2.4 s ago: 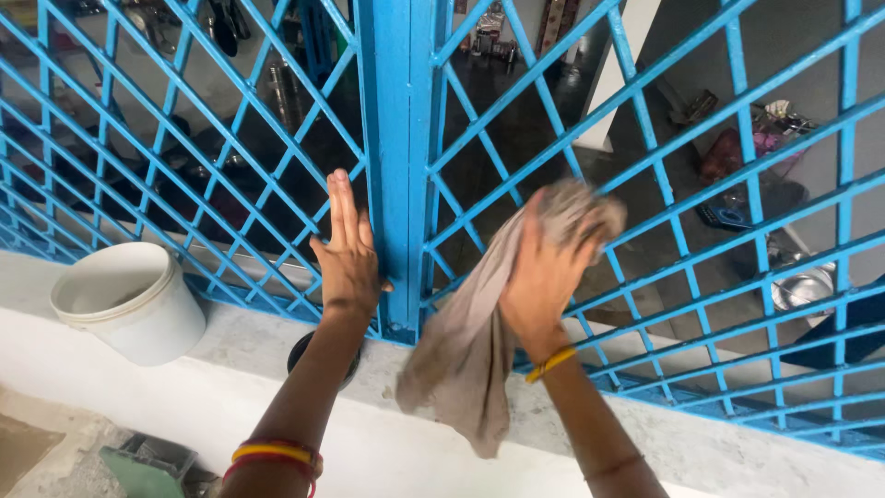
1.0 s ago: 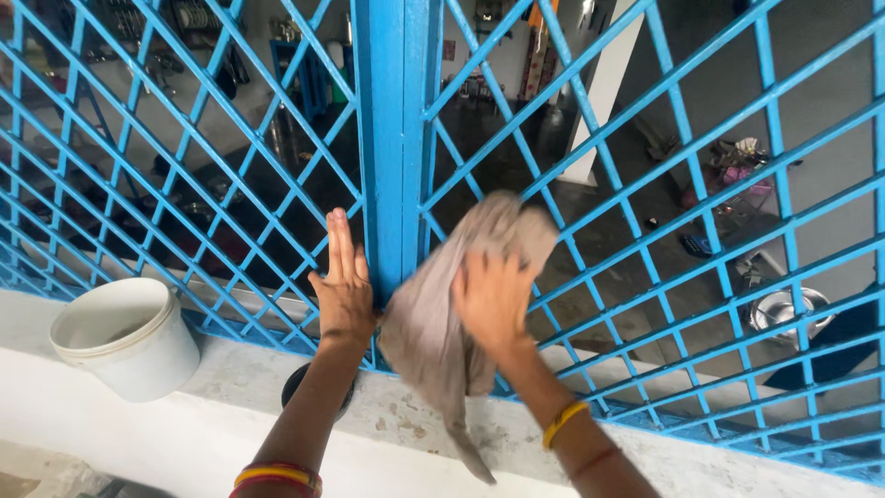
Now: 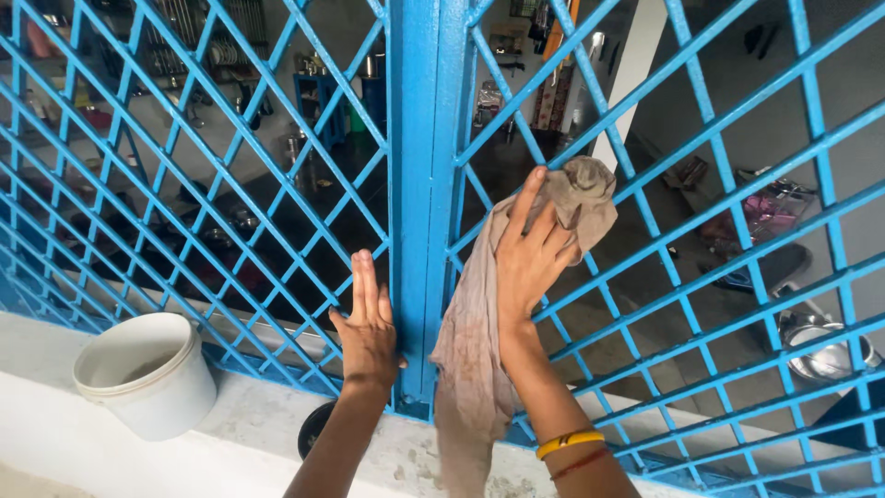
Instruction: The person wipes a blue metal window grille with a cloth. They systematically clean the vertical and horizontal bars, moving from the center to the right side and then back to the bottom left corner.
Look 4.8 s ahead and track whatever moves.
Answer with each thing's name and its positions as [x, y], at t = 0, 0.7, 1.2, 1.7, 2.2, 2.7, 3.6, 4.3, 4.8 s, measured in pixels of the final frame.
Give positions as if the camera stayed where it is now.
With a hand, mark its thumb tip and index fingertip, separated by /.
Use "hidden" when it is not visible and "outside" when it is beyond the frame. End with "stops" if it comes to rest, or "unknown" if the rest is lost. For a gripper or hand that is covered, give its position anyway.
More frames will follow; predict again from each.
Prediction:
grey-beige cleaning cloth: [481, 304] [461, 330] [420, 405] [432, 389] [491, 375] [462, 389] [538, 351] [542, 338] [630, 285]
left hand: [403, 360]/[373, 277] [402, 362]/[373, 277] [393, 354]/[366, 291] [383, 329]/[376, 275] [401, 365]/[375, 279] [379, 342]/[382, 274] [510, 239]/[519, 169] [517, 240]/[526, 172] [518, 247]/[524, 172]
right hand: [521, 212]/[535, 175] [418, 239]/[429, 188] [412, 395]/[413, 358] [416, 298]/[428, 272] [502, 310]/[511, 295] [433, 367]/[444, 327] [528, 287]/[548, 254] [516, 299]/[539, 261] [685, 174]/[750, 131]

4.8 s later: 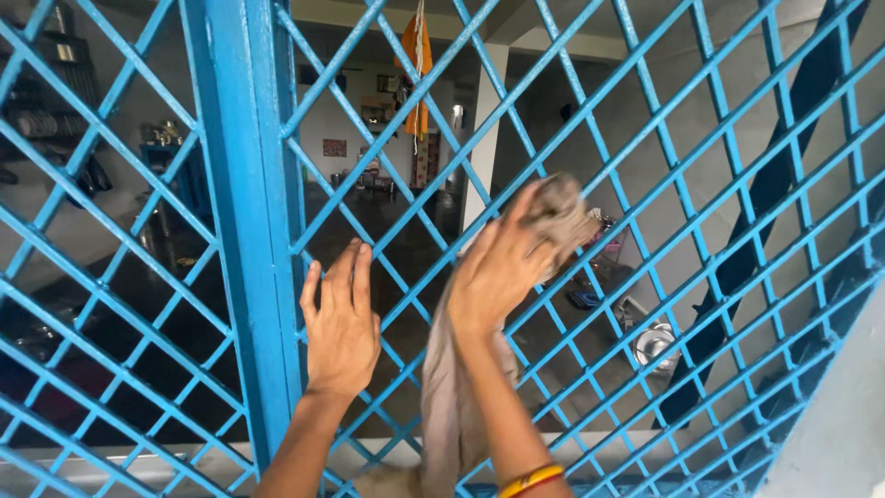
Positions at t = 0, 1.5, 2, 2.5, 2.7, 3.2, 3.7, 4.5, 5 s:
grey-beige cleaning cloth: [467, 332] [465, 293] [468, 275] [388, 345] [462, 288] [378, 357] [460, 279] [455, 347] [414, 443]
left hand: [372, 311]/[360, 243] [368, 313]/[357, 257] [366, 319]/[364, 264] [353, 311]/[354, 271] [340, 330]/[349, 267] [335, 312]/[344, 260] [348, 327]/[353, 266] [327, 325]/[350, 258] [415, 378]/[421, 318]
right hand: [492, 233]/[529, 196] [444, 214]/[474, 184] [486, 140]/[508, 115] [370, 281]/[380, 268] [498, 145]/[517, 123] [347, 301]/[375, 274] [429, 212]/[455, 180] [452, 326]/[469, 293] [399, 379]/[399, 361]

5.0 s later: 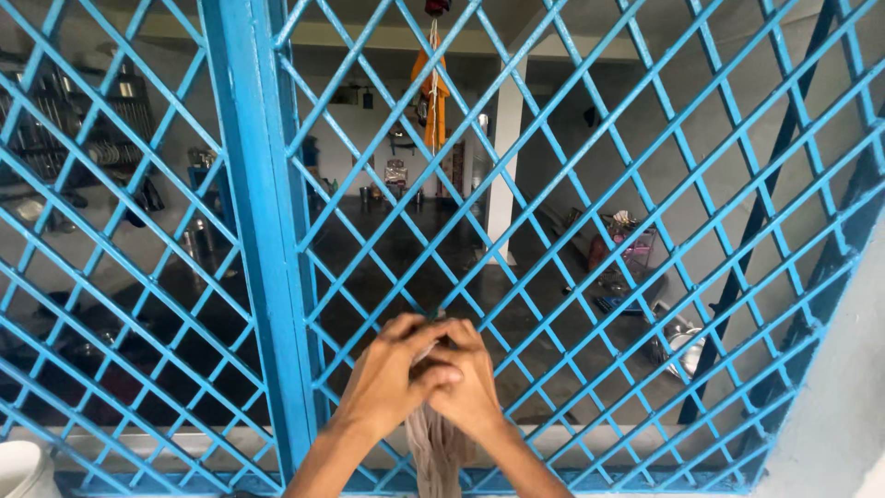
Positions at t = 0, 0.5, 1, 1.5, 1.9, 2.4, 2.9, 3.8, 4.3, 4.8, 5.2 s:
grey-beige cleaning cloth: [437, 432] [456, 408] [511, 398] [514, 385] [505, 404] [495, 401] [472, 417] [469, 412] [418, 415] [408, 429] [429, 416]
left hand: [439, 372]/[446, 317] [465, 328]/[469, 322] [479, 305]/[479, 306] [465, 286]/[473, 261] [468, 303]/[486, 279] [471, 322]/[471, 322] [472, 292]/[469, 283] [421, 297]/[416, 294] [393, 289]/[390, 250] [404, 290]/[399, 285] [403, 343]/[396, 325]
right hand: [425, 372]/[425, 356] [508, 359]/[510, 330] [495, 318]/[507, 297] [486, 280]/[487, 273] [488, 272]/[490, 272] [501, 308]/[507, 275] [484, 329]/[495, 321] [469, 298]/[474, 284] [410, 295]/[418, 279] [410, 333]/[441, 287] [423, 278]/[437, 277]

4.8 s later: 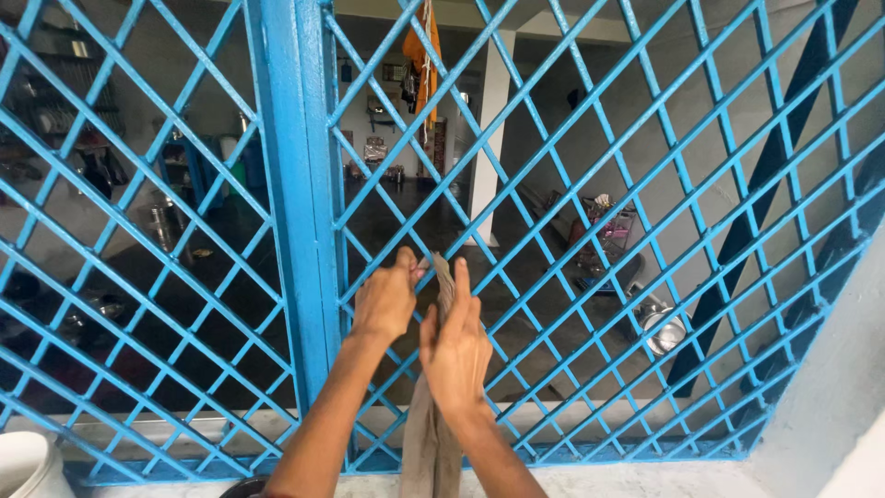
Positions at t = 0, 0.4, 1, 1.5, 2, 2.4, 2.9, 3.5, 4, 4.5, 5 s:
grey-beige cleaning cloth: [431, 401] [449, 388] [441, 388] [402, 375] [368, 381] [370, 387] [369, 395] [367, 363] [377, 389] [384, 373] [396, 378]
left hand: [417, 265]/[412, 261] [418, 319]/[409, 301] [411, 324]/[405, 302] [382, 266]/[372, 271] [339, 268]/[345, 242] [346, 274]/[361, 242] [362, 312]/[361, 318] [342, 266]/[337, 270] [351, 328]/[350, 328] [384, 270]/[367, 273] [404, 316]/[384, 322]
right hand: [432, 308]/[467, 262] [440, 253]/[453, 252] [445, 266]/[470, 263] [407, 347]/[420, 313] [369, 258]/[374, 229] [362, 259]/[371, 250] [382, 324]/[391, 283] [370, 337]/[379, 324] [364, 294]/[369, 273] [404, 368]/[404, 344] [376, 242]/[375, 256]

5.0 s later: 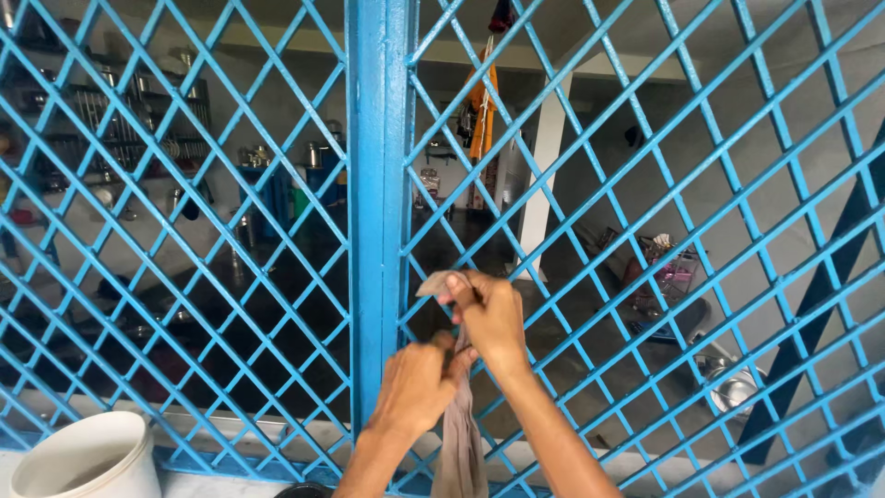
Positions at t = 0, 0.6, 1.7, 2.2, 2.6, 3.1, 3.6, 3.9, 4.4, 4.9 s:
grey-beige cleaning cloth: [459, 408] [422, 378] [393, 394] [366, 403] [410, 382] [365, 407] [416, 380] [448, 409] [426, 442] [405, 437]
left hand: [469, 349]/[449, 354] [413, 243]/[406, 234] [411, 247]/[416, 235] [392, 248]/[382, 228] [413, 313]/[402, 322] [390, 267]/[386, 282] [412, 351]/[419, 367] [441, 404]/[444, 411] [379, 326]/[380, 320] [393, 329]/[395, 305]
right hand: [448, 279]/[445, 292] [425, 215]/[438, 227] [425, 256]/[422, 247] [412, 296]/[420, 292] [429, 287]/[434, 290] [422, 326]/[425, 325] [418, 278]/[424, 294] [443, 305]/[438, 325] [397, 316]/[410, 311] [438, 340]/[425, 316]

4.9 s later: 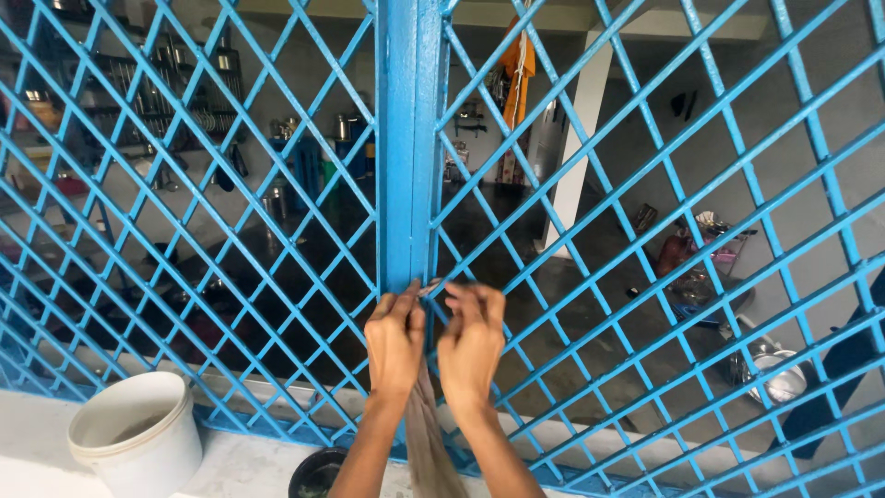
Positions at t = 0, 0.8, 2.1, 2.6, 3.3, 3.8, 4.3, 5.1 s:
grey-beige cleaning cloth: [426, 415] [410, 415] [428, 441] [435, 454] [406, 483] outside stops
left hand: [416, 303]/[418, 278] [412, 335]/[406, 339] [436, 380]/[443, 400] [431, 417]/[438, 437] [429, 356]/[427, 345] [437, 358]/[433, 351] [432, 370]/[419, 341] [429, 412]/[423, 416]
right hand: [463, 317]/[450, 291] [435, 327]/[445, 313] [442, 302]/[448, 317] [457, 391]/[444, 378] [437, 356]/[429, 344] [434, 360]/[436, 327] [436, 369]/[444, 365] [434, 368]/[446, 377]

